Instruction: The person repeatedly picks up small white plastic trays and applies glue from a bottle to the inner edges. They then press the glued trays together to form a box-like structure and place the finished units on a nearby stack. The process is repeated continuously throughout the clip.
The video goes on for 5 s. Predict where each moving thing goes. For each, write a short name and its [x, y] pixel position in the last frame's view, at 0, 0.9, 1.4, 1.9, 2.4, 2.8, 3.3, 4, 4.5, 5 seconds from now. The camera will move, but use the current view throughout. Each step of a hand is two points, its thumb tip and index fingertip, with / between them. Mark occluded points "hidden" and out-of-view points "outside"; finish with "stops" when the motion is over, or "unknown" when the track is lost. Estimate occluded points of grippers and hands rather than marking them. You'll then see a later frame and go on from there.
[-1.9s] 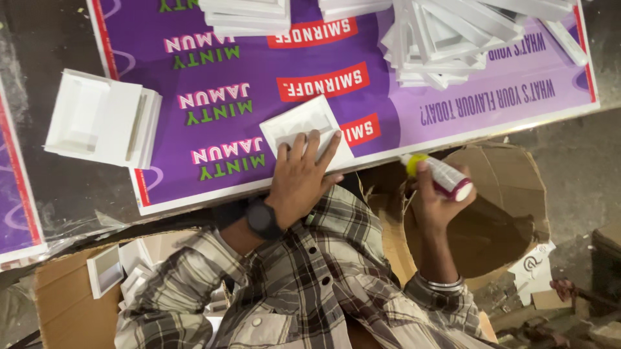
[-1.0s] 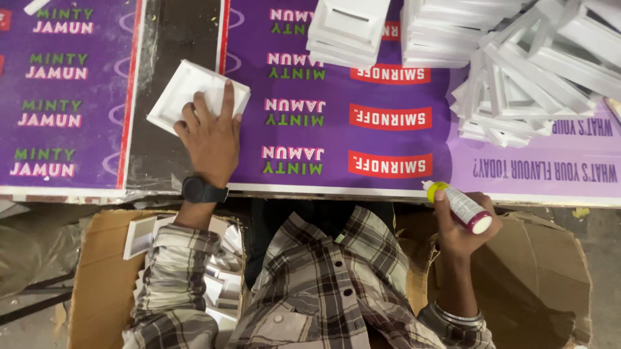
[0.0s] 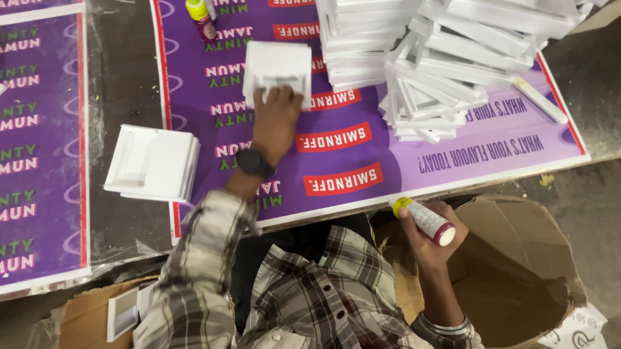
glue bottle with yellow cap: [426, 221] [365, 180] [363, 182] [391, 195] [378, 188] [388, 202] [357, 210] [395, 200] [343, 224] [410, 208]
small white tray: [279, 74] [301, 156] [300, 155] [304, 161] [306, 169] [303, 168] [304, 169] [303, 170] [315, 177] [298, 164]
left hand: [293, 106]/[303, 93] [318, 185]/[317, 187] [314, 187]/[314, 189] [310, 198]/[309, 194] [335, 182]/[333, 183] [334, 181]/[332, 183] [336, 181]/[332, 183] [334, 180]/[332, 183] [335, 173]/[334, 175] [327, 158]/[320, 162]
right hand: [403, 208]/[417, 210] [347, 174]/[353, 174] [345, 178]/[350, 177] [372, 188]/[378, 188] [360, 181]/[366, 183] [368, 194]/[373, 194] [341, 205]/[348, 202] [377, 196]/[383, 191] [328, 234]/[345, 176] [395, 218]/[420, 167]

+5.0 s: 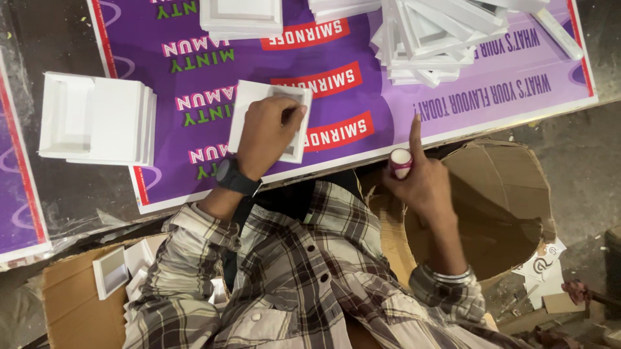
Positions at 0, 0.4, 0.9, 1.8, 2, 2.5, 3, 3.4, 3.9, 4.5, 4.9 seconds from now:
glue bottle with yellow cap: [401, 163] [393, 184] [372, 154] [346, 169] [400, 159] [374, 165] [359, 156] [354, 169] [308, 162] [365, 161] [359, 168]
small white tray: [271, 121] [271, 123] [288, 128] [288, 128] [286, 132] [297, 140] [299, 144] [298, 136] stops
left hand: [308, 109]/[301, 114] [287, 159]/[283, 156] [321, 148]/[317, 147] [316, 144]/[315, 148] [295, 163]/[304, 133] [322, 140]/[305, 141] [319, 134]/[304, 140] [320, 121]/[306, 134] [322, 115]/[297, 141] [320, 115]/[294, 137] [326, 119]/[309, 135]
right hand: [384, 173]/[414, 117] [374, 191]/[380, 166] [350, 146]/[357, 146] [330, 162]/[340, 163] [380, 149]/[388, 143] [353, 158]/[361, 159] [339, 149]/[350, 150] [330, 165]/[343, 164] [285, 159]/[300, 154] [344, 152]/[356, 162] [338, 164]/[346, 159]

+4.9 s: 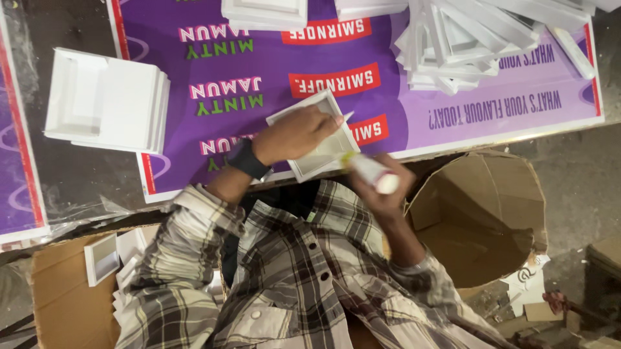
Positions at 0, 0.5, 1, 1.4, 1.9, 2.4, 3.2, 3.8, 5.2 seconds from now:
glue bottle with yellow cap: [372, 173] [421, 174] [405, 169] [413, 170] [420, 181] [386, 165] [350, 166] [390, 154] [342, 182]
small white tray: [313, 135] [290, 126] [92, 93] [90, 94] stops
small white tray: [265, 6] [265, 6] [265, 6] [265, 6] outside [293, 120] [289, 114] [289, 125] [290, 121]
left hand: [342, 121]/[322, 135] [327, 155]/[325, 115] [163, 92]/[112, 51] [169, 90]/[102, 45] [303, 54]/[297, 24] [314, 153]/[303, 153] [307, 149]/[305, 147] [303, 159]/[301, 157] [324, 132]/[321, 133]
right hand: [352, 167]/[359, 163] [401, 162]/[409, 159] [382, 159]/[392, 157] [390, 159]/[400, 161] [398, 170]/[409, 164] [364, 161]/[371, 156] [331, 163]/[334, 162] [370, 147]/[373, 145] [321, 179]/[328, 175]

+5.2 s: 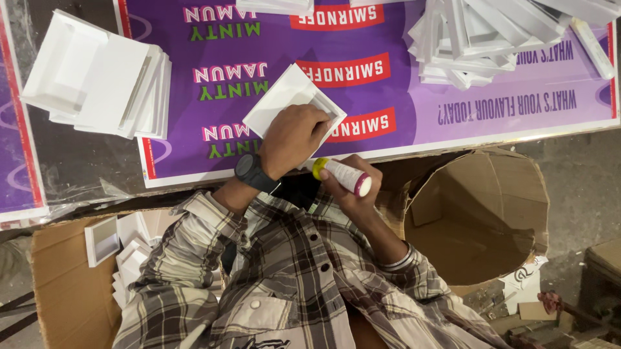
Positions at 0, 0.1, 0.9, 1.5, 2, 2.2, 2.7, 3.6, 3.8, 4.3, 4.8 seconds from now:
glue bottle with yellow cap: [344, 176] [360, 172] [383, 153] [372, 161] [427, 166] [392, 165] [384, 149] [335, 155] [340, 167] [392, 162] [355, 162]
small white tray: [294, 113] [295, 114] [309, 120] [306, 118] [317, 128] [329, 136] [325, 134] [318, 127] [317, 126] [322, 125] [326, 125]
left hand: [328, 124]/[326, 126] [331, 126]/[322, 129] [335, 135]/[333, 138] [335, 137]/[334, 139] [317, 149]/[314, 134] [338, 131]/[325, 131] [340, 125]/[326, 128] [349, 111]/[324, 131] stops
right hand: [323, 173]/[331, 169] [341, 165]/[343, 161] [363, 143]/[369, 141] [355, 151]/[361, 150] [407, 153]/[412, 151] [374, 155]/[381, 158] [366, 139]/[376, 143] [313, 149]/[326, 144] [319, 161]/[333, 157] [372, 152]/[380, 158] [334, 155]/[347, 157]

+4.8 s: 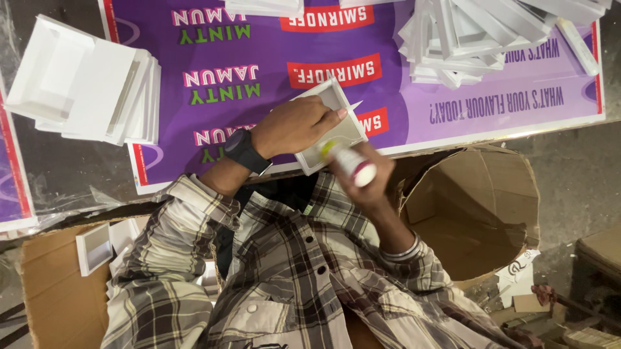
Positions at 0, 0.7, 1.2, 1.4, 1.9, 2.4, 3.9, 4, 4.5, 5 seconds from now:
glue bottle with yellow cap: [349, 162] [448, 165] [432, 151] [425, 155] [423, 163] [401, 163] [377, 145] [376, 141] [366, 147] [349, 175]
small white tray: [320, 126] [323, 130] outside [9, 90] outside outside hidden hidden hidden hidden
small white tray: outside outside outside outside outside [289, 114] [287, 135] stops
left hand: [342, 113]/[314, 130] [333, 153]/[356, 123] [97, 52]/outside [148, 80]/[112, 30] [301, 33]/outside [311, 141]/[304, 137] [323, 135]/[318, 137] [325, 140]/[318, 139] [322, 136]/[317, 140] [319, 136]/[315, 140]
right hand: [328, 155]/[341, 157] [431, 149]/[440, 150] [413, 137]/[423, 141] [404, 142]/[414, 145] [402, 152]/[411, 151] [379, 159]/[385, 154] [357, 138]/[363, 136] [356, 136]/[361, 134] [344, 141]/[351, 138] [327, 174]/[334, 174]

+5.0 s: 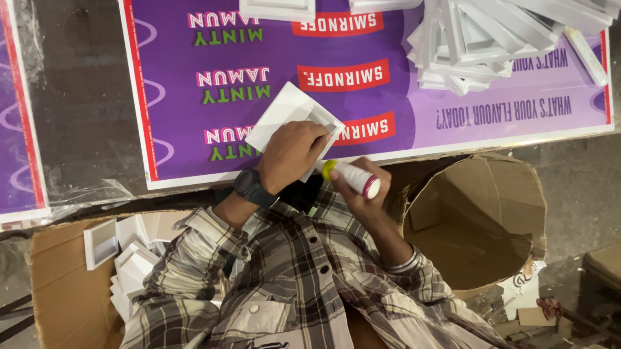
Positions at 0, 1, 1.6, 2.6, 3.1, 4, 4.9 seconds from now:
glue bottle with yellow cap: [353, 177] [374, 158] [364, 167] [377, 155] [376, 179] [332, 167] [391, 153]
small white tray: [295, 131] [294, 128] [293, 127] [310, 134] [309, 134] [315, 131] [317, 133]
left hand: [325, 138]/[321, 141] [328, 145]/[324, 148] [327, 143]/[324, 146] [324, 133]/[312, 136] [324, 131]/[312, 134] [333, 125]/[324, 137] [334, 126]/[321, 139]
right hand: [332, 175]/[339, 176] [354, 150]/[362, 147] [341, 160]/[351, 160] [356, 146]/[366, 146] [355, 168]/[366, 168] [309, 164]/[323, 160] [372, 142]/[382, 148]

